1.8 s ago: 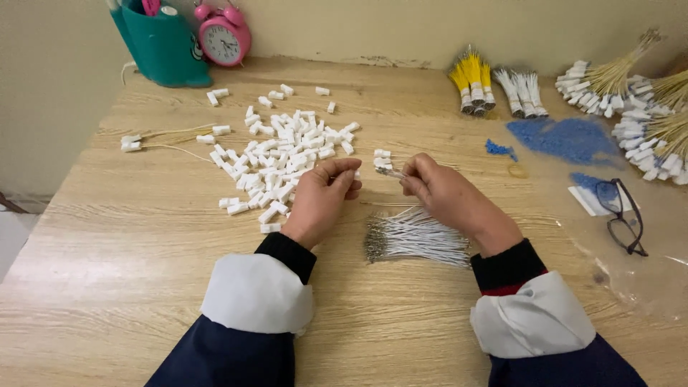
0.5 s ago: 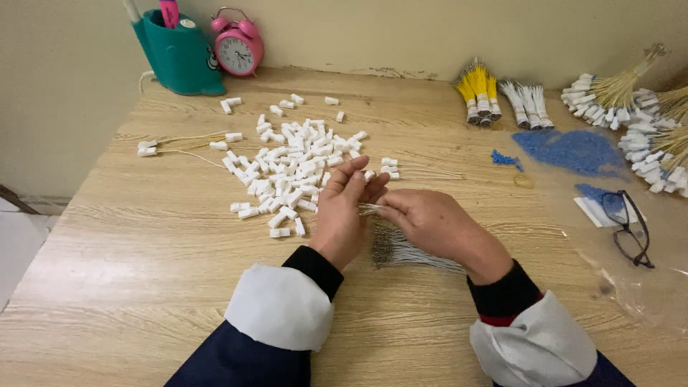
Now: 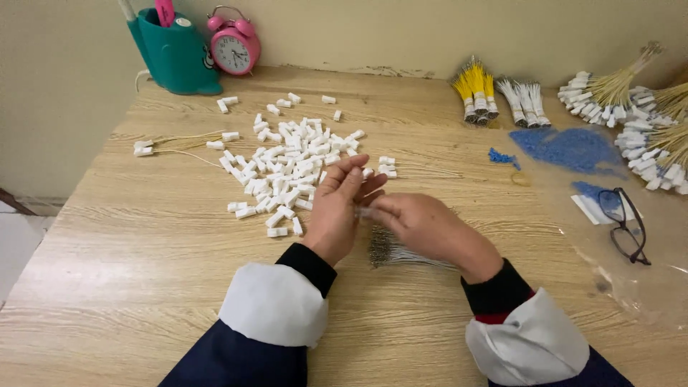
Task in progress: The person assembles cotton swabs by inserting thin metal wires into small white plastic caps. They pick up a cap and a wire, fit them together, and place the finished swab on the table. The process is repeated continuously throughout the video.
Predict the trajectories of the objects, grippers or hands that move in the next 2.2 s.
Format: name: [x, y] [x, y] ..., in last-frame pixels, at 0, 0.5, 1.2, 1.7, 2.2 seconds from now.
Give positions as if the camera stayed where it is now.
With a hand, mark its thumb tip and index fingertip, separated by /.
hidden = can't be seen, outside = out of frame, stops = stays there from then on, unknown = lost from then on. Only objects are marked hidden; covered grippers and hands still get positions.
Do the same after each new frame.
black-framed eyeglasses: [623, 226] [623, 226] [623, 226] [631, 227] [611, 176]
small bunch of white wires: [372, 214] [397, 176] [427, 183] [647, 232] outside
left hand: [357, 169]/[365, 158] [378, 184]/[380, 176] [347, 164]/[355, 157] [362, 180]/[375, 167] [421, 294]/[416, 240]
right hand: [369, 206]/[362, 218] [396, 181]/[395, 192] [418, 193]/[409, 180] [631, 237]/[644, 259] outside

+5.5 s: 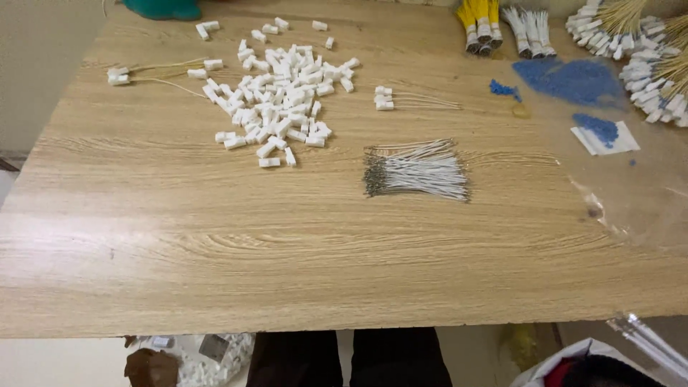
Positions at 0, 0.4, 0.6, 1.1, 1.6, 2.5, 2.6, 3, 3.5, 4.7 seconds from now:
small bunch of white wires: hidden [580, 248] [564, 141] [413, 75] [391, 92] [389, 99] [390, 98] [396, 93] [396, 97] [398, 101]
small white plastic cap: hidden hidden [291, 99] [355, 64] hidden hidden hidden [354, 106] [355, 103] [360, 110]

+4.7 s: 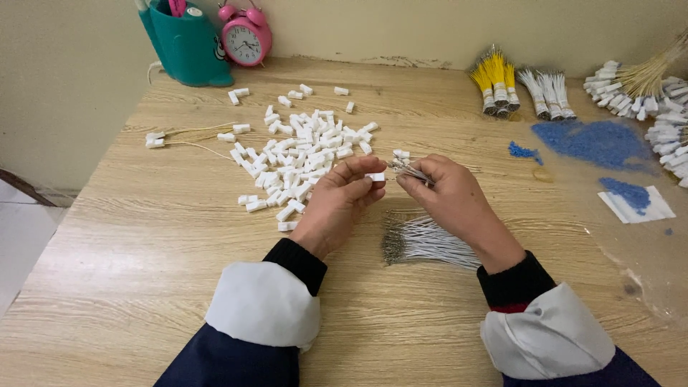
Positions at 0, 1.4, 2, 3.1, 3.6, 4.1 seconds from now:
small bunch of white wires: [413, 172] [410, 171] [408, 175] [406, 181] [421, 166] [415, 149]
small white plastic cap: [375, 177] [376, 175] [380, 177] [380, 176] [398, 171] [395, 173]
left hand: [371, 181]/[376, 160] [367, 174]/[362, 158] [371, 176]/[365, 161] [371, 175]/[364, 160] [349, 185]/[350, 173] [350, 193]/[347, 191]
right hand: [402, 178]/[400, 176] [408, 177]/[405, 172] [404, 180]/[400, 175] [397, 182]/[393, 178] [418, 172]/[419, 170] [414, 158]/[414, 163]

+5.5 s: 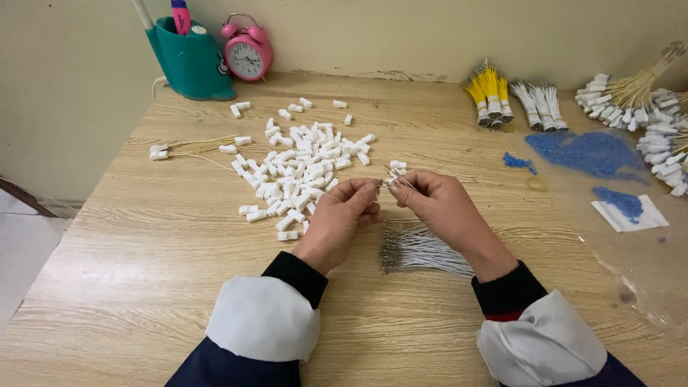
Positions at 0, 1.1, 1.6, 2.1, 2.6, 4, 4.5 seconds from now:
left hand: [375, 185]/[379, 187] [376, 186]/[377, 186] [366, 190]/[371, 171] [369, 189]/[367, 171] [370, 187]/[365, 176] [372, 184]/[368, 182] [375, 184]/[370, 184]

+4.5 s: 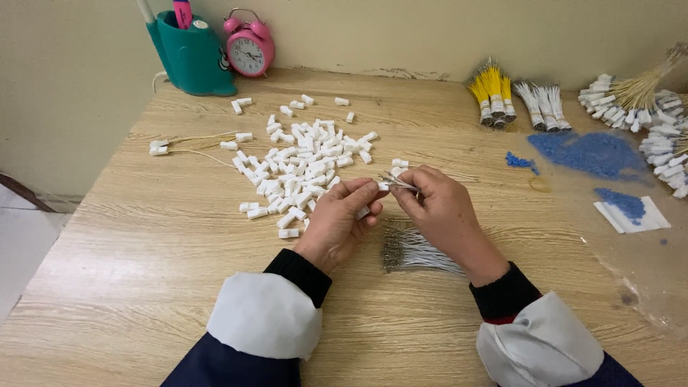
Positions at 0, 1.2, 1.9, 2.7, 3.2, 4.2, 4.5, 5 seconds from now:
small bunch of white wires: [403, 184] [402, 189] [408, 172] [419, 181] [410, 189] [416, 182] stops
small white plastic cap: [362, 213] hidden hidden [372, 185] [377, 193] [367, 180] [367, 180] [372, 182]
left hand: [377, 182]/[371, 183] [381, 189]/[382, 183] [375, 184]/[378, 188] [368, 189]/[370, 173] [380, 197]/[386, 180] [359, 179]/[366, 169] [361, 182]/[367, 170] [366, 184]/[371, 170]
right hand: [397, 190]/[395, 188] [395, 192]/[393, 202] [397, 180]/[394, 183] [401, 188]/[401, 183] [390, 192]/[391, 189] [401, 190]/[401, 186] stops

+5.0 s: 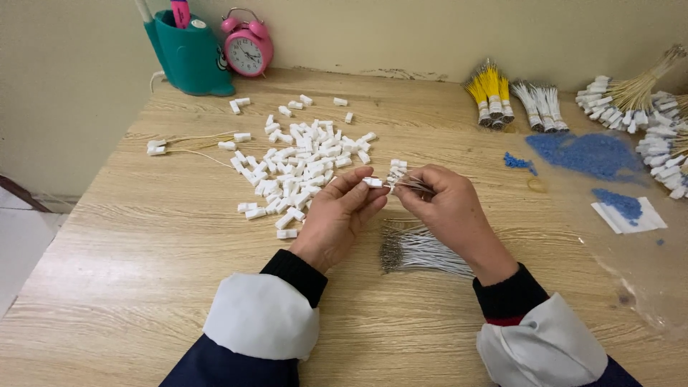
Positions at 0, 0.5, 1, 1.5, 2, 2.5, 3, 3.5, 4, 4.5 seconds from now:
small bunch of white wires: [415, 185] [412, 186] [408, 189] [403, 190] [405, 192] [420, 187] [447, 139] [441, 150] [454, 181] [452, 178]
small white plastic cap: [372, 183] [376, 186] [379, 188] [378, 189] [380, 190] [396, 189] hidden hidden hidden hidden
left hand: [365, 185]/[370, 171] [370, 190]/[373, 174] [369, 186]/[373, 177] [370, 184]/[373, 178] [372, 185]/[374, 178] [359, 191]/[356, 169] [355, 175]/[362, 162] [361, 165]/[356, 163] [395, 199]/[404, 197] [415, 230]/[425, 236]
right hand: [397, 192]/[399, 186] [399, 189]/[397, 186] [396, 193]/[395, 188] [395, 193]/[393, 189] [393, 193]/[392, 190] [410, 195]/[411, 188] [441, 148]/[437, 140] [439, 154]/[431, 164] [440, 189]/[447, 188] [444, 189]/[453, 192]

